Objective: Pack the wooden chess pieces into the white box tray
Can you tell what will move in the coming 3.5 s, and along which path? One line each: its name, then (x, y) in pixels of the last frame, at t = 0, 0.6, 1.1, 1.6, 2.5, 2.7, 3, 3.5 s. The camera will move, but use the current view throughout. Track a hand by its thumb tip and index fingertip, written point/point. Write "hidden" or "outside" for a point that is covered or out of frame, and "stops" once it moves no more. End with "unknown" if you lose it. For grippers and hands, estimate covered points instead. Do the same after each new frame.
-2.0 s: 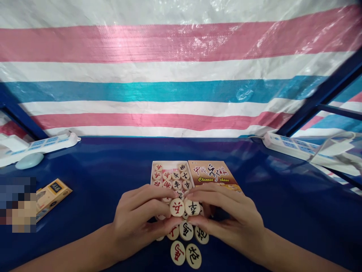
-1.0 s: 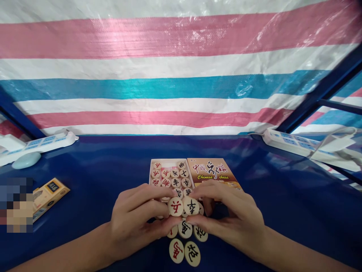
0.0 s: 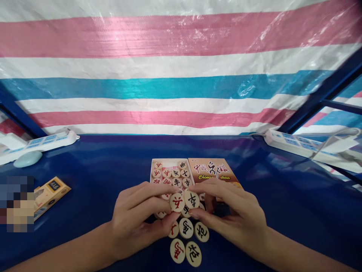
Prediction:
red soldier (兵) wooden chess piece: (177, 202) (178, 202) (175, 200) (176, 200) (164, 162) (166, 164) stops
black soldier (卒) wooden chess piece: (192, 199) (192, 198) (189, 197) (191, 199) (173, 162) (174, 163) stops
left hand: (174, 207)/(173, 215) (176, 207)/(173, 214) (173, 206)/(168, 212) (172, 206)/(170, 211) (163, 166)/(163, 161) (163, 166)/(165, 164) (160, 165)/(164, 165) (158, 163)/(164, 164)
right hand: (193, 211)/(192, 191) (193, 208)/(191, 188) (192, 207)/(188, 188) (194, 212)/(191, 191) (177, 165)/(175, 160) (177, 167)/(175, 163) (181, 166)/(176, 167) (184, 164)/(178, 165)

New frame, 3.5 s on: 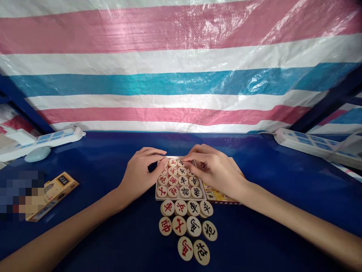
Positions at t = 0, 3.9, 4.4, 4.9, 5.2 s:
red general (帅) wooden chess piece: (165, 226) hidden (177, 194) (182, 200) (181, 201)
black cannon (炮) wooden chess piece: (210, 230) (226, 232) (202, 194) (197, 201) (196, 201)
right hand: (191, 162)/(184, 163) (228, 236)/(224, 223) (204, 204)/(202, 189) (201, 211)/(194, 191) (200, 212)/(195, 193)

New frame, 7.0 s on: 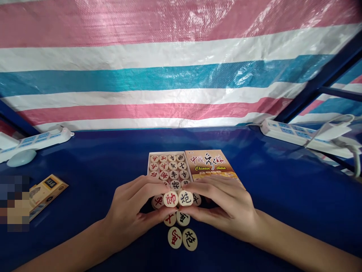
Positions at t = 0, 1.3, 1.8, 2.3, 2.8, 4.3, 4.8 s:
red general (帅) wooden chess piece: (171, 199) (153, 185) stops
black cannon (炮) wooden chess piece: (186, 198) (187, 183) (187, 184) (187, 184) (187, 184) hidden hidden
red horse (马) wooden chess piece: (175, 237) (175, 237) (175, 237) (175, 237) (165, 249) (169, 190) (168, 190)
black cannon (炮) wooden chess piece: (190, 240) (190, 240) (190, 240) hidden hidden (187, 191) (182, 188)
left hand: (173, 207)/(171, 193) (150, 176)/(158, 180) (146, 198)/(157, 197) (165, 240)/(173, 238) (161, 241)/(162, 244) (166, 193)/(172, 180) (171, 199)/(170, 182)
right hand: (186, 209)/(187, 191) (191, 188)/(182, 181) (207, 197)/(195, 191) unknown

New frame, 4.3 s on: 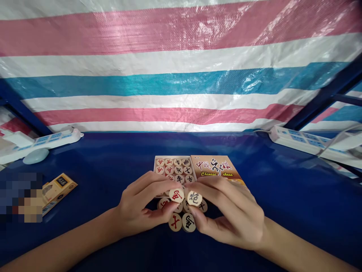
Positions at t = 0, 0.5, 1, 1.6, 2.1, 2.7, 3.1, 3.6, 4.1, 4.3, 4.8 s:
red horse (马) wooden chess piece: (176, 195) (175, 195) (174, 196) (174, 195) (174, 197) (173, 199) (173, 197) (171, 180) (170, 189) stops
black cannon (炮) wooden chess piece: (195, 198) (190, 194) (189, 194) (188, 197) (189, 197) (188, 200) (188, 200) (186, 181) (181, 189) stops
left hand: (173, 198)/(181, 185) (178, 204)/(179, 187) (177, 206)/(175, 188) (176, 204)/(175, 187) (178, 208)/(177, 190) (177, 209)/(174, 190) (176, 205)/(176, 189) (170, 183)/(174, 175) (164, 182)/(175, 179) (159, 193)/(170, 192) (162, 213)/(168, 208)
right hand: (196, 207)/(191, 189) (192, 205)/(188, 186) (191, 206)/(186, 186) (192, 206)/(186, 188) (191, 205)/(187, 189) (191, 207)/(187, 192) (191, 208)/(188, 194) (190, 191)/(186, 176) (190, 191)/(184, 190) (203, 199)/(195, 194) (208, 221)/(204, 214)

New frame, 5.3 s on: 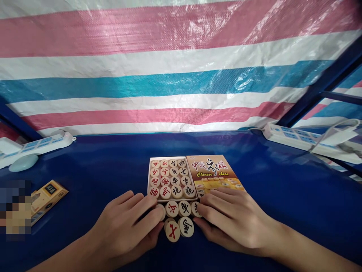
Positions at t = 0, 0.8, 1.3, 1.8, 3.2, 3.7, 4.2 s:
red chariot (车) wooden chess piece: (159, 212) (158, 213) (167, 217) (177, 229) (166, 205) (162, 193) (168, 198)
black soldier (卒) wooden chess piece: (197, 209) (200, 208) (194, 219) (193, 234) (185, 207) (183, 195) (182, 203)
left hand: (158, 218)/(163, 215) (153, 216)/(161, 215) (161, 223)/(170, 216) (167, 236)/(177, 234) (163, 211)/(170, 199) (172, 203)/(167, 186) (171, 205)/(174, 187)
right hand: (202, 217)/(200, 216) (206, 216)/(200, 211) (203, 225)/(190, 211) (201, 240)/(188, 224) (187, 218)/(184, 200) (186, 207)/(183, 189) (188, 212)/(183, 193)

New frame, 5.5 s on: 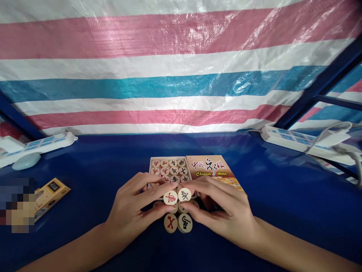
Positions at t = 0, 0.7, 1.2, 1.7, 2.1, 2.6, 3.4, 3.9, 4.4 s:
red chariot (车) wooden chess piece: (170, 197) (152, 171) (154, 180) (154, 180) (154, 180) (154, 180) (154, 180) (154, 180) hidden
black soldier (卒) wooden chess piece: (184, 195) (190, 170) (185, 179) stops
red advisor (士) wooden chess piece: (171, 223) (171, 223) (171, 223) (171, 223) (171, 223) (171, 222) (170, 197) (169, 196) (169, 193)
black horse (马) wooden chess piece: (185, 223) (185, 223) (185, 223) (185, 223) (185, 223) (186, 222) (183, 198) (183, 197) (182, 194)
left hand: (170, 203)/(175, 185) (152, 177)/(156, 166) (154, 179)/(162, 178) (164, 223)/(165, 214) (171, 234)/(161, 221) (168, 230)/(171, 212) (166, 205)/(166, 191) (166, 203)/(167, 189) (165, 199)/(167, 187)
right hand: (188, 205)/(185, 188) (192, 181)/(189, 169) (193, 185)/(179, 177) (194, 229)/(188, 218) (187, 236)/(188, 221) (190, 233)/(187, 214) (189, 208)/(184, 190) (189, 209)/(185, 189) (187, 205)/(184, 185)

